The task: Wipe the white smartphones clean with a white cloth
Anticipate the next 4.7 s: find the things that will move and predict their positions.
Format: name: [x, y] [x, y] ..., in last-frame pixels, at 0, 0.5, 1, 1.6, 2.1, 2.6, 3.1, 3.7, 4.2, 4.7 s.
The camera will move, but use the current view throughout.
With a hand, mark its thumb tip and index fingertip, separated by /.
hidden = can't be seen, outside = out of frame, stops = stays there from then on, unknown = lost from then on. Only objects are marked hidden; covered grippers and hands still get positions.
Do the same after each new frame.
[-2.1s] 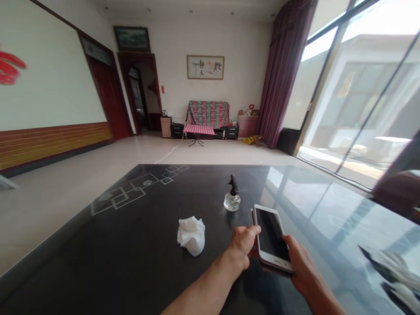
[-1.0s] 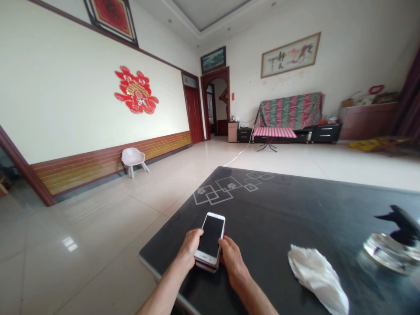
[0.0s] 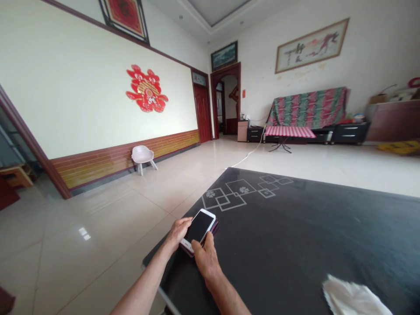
stack of smartphones with a large white one on top: [199, 231] [200, 231] [198, 231] [200, 232] [225, 241] [226, 242] [222, 244] [231, 245] [232, 242] [206, 235]
small white smartphone: hidden hidden hidden hidden [193, 236] [193, 236] [197, 233] [223, 237] [224, 238] [199, 229]
left hand: [193, 221]/[195, 219] [193, 221]/[195, 219] [191, 220]/[191, 219] [191, 220]/[193, 219] [213, 228]/[219, 228] [215, 229]/[221, 229] [201, 236]/[197, 221] [222, 239]/[216, 220] [230, 250]/[216, 223] [201, 239]/[192, 216]
right hand: [197, 240]/[198, 232] [200, 244]/[204, 226] [200, 245]/[202, 224] [202, 246]/[203, 225] [228, 253]/[226, 240] [227, 251]/[226, 242] [227, 251]/[225, 241] [233, 242]/[230, 236] [231, 240]/[227, 236] [205, 236]/[204, 230]

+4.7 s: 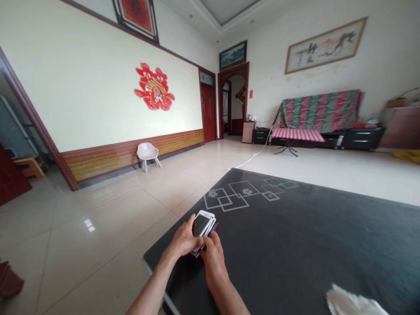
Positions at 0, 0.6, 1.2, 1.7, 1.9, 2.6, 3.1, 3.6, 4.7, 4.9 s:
small white smartphone: [201, 227] [201, 228] [202, 228] [203, 227] [230, 241] [266, 256] [292, 269] [331, 281] [377, 295] [377, 295]
white cloth: [354, 304] [354, 304] [354, 304] [354, 304] [354, 304] [354, 304] [354, 304] [354, 304] outside outside
left hand: [201, 238]/[194, 214] [201, 240]/[194, 214] [201, 236]/[196, 214] [203, 233]/[198, 209] [226, 249]/[221, 218] [254, 237]/[259, 248] [278, 249]/[278, 261] [306, 261]/[310, 260] [387, 291]/[357, 265] [388, 296]/[385, 293]
right hand: [206, 235]/[205, 229] [208, 236]/[210, 230] [210, 240]/[209, 232] [219, 243]/[219, 237] [241, 244]/[236, 239] [270, 253]/[263, 245] [352, 285]/[338, 266] [405, 311]/[379, 294] outside/[391, 281] outside/[385, 280]

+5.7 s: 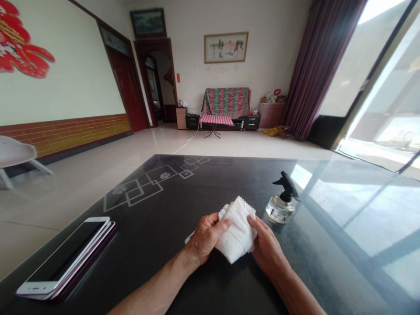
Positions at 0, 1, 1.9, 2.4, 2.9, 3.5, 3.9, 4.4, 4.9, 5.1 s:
white cloth: [235, 230] [249, 244] [200, 216] [209, 214] [208, 215] [211, 212] [232, 210] [247, 199] [244, 200] [238, 202]
left hand: [231, 220]/[234, 221] [252, 244]/[254, 248] [195, 214]/[196, 214] [201, 215]/[204, 215] [201, 215]/[203, 214] [206, 213]/[212, 212] [227, 211]/[231, 211] [227, 192]/[216, 189] [232, 192]/[231, 191] [227, 193]/[228, 192]
right hand: [248, 216]/[239, 210] [255, 232]/[250, 214] [234, 240]/[225, 229] [237, 239]/[229, 231] [238, 240]/[229, 232] [237, 231]/[231, 222] [232, 209]/[228, 200] [242, 196]/[237, 192] [240, 199]/[238, 195] [238, 202]/[235, 197]

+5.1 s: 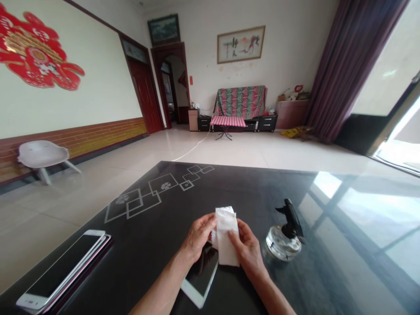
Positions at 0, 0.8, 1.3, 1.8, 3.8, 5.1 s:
white cloth: [226, 235] [223, 237] [223, 237] [223, 237] hidden [212, 216]
clear spray bottle with black trigger: [284, 235] [284, 235] [284, 235] [284, 235] [284, 235] [241, 262]
right hand: [230, 229]/[230, 220] [226, 231]/[225, 222] [225, 232]/[224, 222] [226, 231]/[225, 222] [283, 237]/[300, 214] [226, 251]/[222, 248]

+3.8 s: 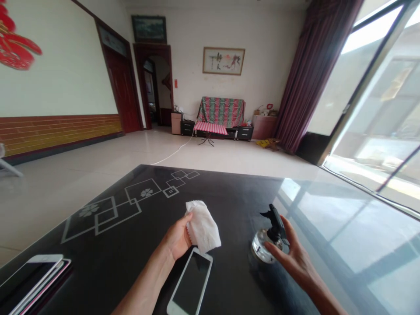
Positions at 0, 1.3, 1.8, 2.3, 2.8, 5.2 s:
white cloth: hidden [201, 224] [204, 225] [204, 224] [214, 241] [210, 238]
clear spray bottle with black trigger: [268, 239] [234, 272] [246, 267] [251, 269] [247, 265] [262, 239]
right hand: [269, 240]/[280, 217] [220, 262]/[214, 259] [230, 258]/[225, 255] [239, 268]/[230, 263] [234, 250]/[230, 250] [278, 256]/[285, 222]

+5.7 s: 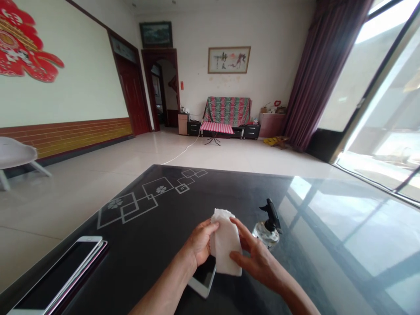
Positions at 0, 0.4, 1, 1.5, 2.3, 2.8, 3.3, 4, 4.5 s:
small white smartphone: [203, 272] [203, 272] [203, 272] [203, 272] [214, 252] [210, 254] [206, 246] [203, 248] [208, 246]
white cloth: [226, 242] [228, 238] [225, 236] [228, 233] [234, 234] [214, 232] [219, 231] [204, 237] [216, 232]
left hand: [222, 222]/[225, 220] [225, 243]/[225, 220] [218, 227]/[221, 226] [219, 228]/[219, 222] [213, 274]/[207, 235] [216, 281]/[203, 232] [200, 265]/[197, 234] [202, 265]/[196, 249] [200, 265]/[198, 244]
right hand: [234, 252]/[230, 218] [232, 239]/[231, 219] [230, 234]/[226, 231] [230, 233]/[227, 227] [235, 234]/[230, 226] [221, 232]/[210, 228] [220, 232]/[213, 227] [209, 238]/[201, 240] [220, 232]/[215, 235]

